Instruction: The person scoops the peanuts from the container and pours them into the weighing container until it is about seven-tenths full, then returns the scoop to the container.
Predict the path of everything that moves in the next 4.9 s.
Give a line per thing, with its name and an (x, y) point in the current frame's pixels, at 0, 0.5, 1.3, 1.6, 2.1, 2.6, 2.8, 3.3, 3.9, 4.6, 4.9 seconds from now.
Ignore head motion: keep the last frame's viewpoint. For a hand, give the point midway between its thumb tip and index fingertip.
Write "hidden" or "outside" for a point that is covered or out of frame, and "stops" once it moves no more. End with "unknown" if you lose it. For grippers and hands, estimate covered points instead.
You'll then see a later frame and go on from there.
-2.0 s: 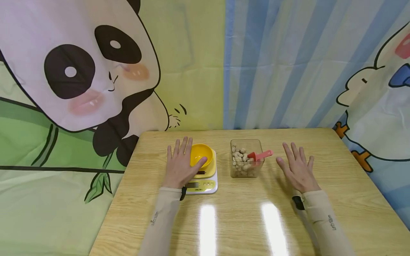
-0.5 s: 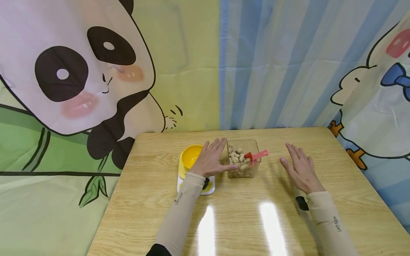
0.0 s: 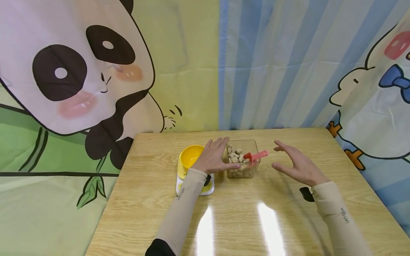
right hand: (273, 153) (263, 156) (257, 161) (257, 161) (254, 159) (259, 156) (257, 154) (258, 153) (261, 155) stops

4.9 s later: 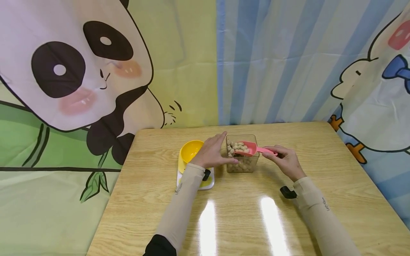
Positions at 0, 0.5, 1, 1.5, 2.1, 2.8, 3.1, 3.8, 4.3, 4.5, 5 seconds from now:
pink plastic scoop: (255, 149) (255, 149) (254, 149) (255, 146) (252, 140) (227, 138) (222, 137) (213, 142) stops
scoopful of peanuts: (241, 147) (241, 147) (241, 148) (242, 145) (238, 138) (214, 136) (209, 136) (202, 144) (201, 149) (200, 152) (195, 156)
left hand: (231, 146) (211, 143) (191, 148) (191, 152) (191, 153) unknown
right hand: (264, 152) (263, 152) (264, 152) (264, 149) (261, 142) (237, 139) (231, 137) (221, 140) (216, 144) (214, 144) (212, 142)

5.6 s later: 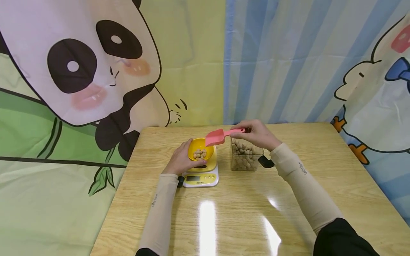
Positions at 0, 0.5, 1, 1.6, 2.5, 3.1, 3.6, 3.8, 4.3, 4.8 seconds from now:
pink plastic scoop: (223, 135) (242, 133) (256, 138) (257, 142) (259, 142) (256, 141) (254, 146) stops
left hand: (198, 150) (197, 150) (198, 150) (198, 148) (234, 146) (238, 145) stops
right hand: (230, 134) (250, 133) (264, 137) (264, 141) (264, 141) (258, 142) (258, 146) stops

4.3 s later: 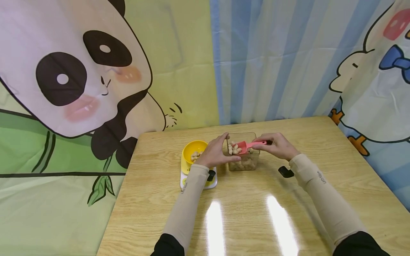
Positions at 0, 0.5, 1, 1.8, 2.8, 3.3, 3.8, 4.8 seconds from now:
pink plastic scoop: (247, 146) (248, 145) (249, 146) (252, 146) (253, 146) (254, 146) (255, 141) (228, 137)
scoopful of peanuts: (236, 149) (238, 148) (239, 147) (242, 146) (243, 145) (243, 145) (244, 141) (218, 138)
left hand: (234, 145) (233, 145) (234, 145) (233, 145) (196, 145) (193, 152) stops
right hand: (253, 145) (253, 145) (257, 145) (262, 145) (262, 146) (263, 147) (265, 142) (237, 136)

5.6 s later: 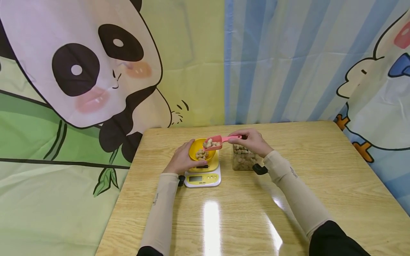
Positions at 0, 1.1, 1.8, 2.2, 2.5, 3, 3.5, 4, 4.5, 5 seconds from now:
pink plastic scoop: (221, 141) (219, 143) (223, 139) (229, 138) (238, 136) (252, 137) (258, 141) (261, 143) stops
scoopful of peanuts: (211, 144) (203, 152) stops
left hand: (199, 150) (199, 150) (199, 150) (199, 150) (199, 150) (199, 151) (199, 151) (199, 150) (200, 146) (226, 141)
right hand: (227, 139) (222, 142) (227, 138) (235, 136) (245, 135) (260, 137) (266, 140) (267, 143) stops

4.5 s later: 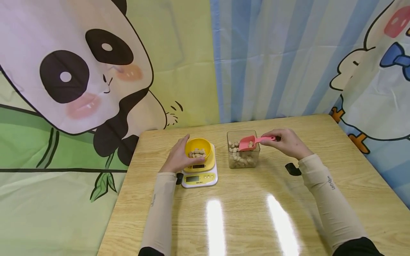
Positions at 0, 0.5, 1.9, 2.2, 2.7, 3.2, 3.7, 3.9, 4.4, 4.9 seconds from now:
left hand: (195, 146) (220, 140) (233, 143) stops
right hand: (261, 141) (261, 141) (257, 142) (256, 143) (255, 142) stops

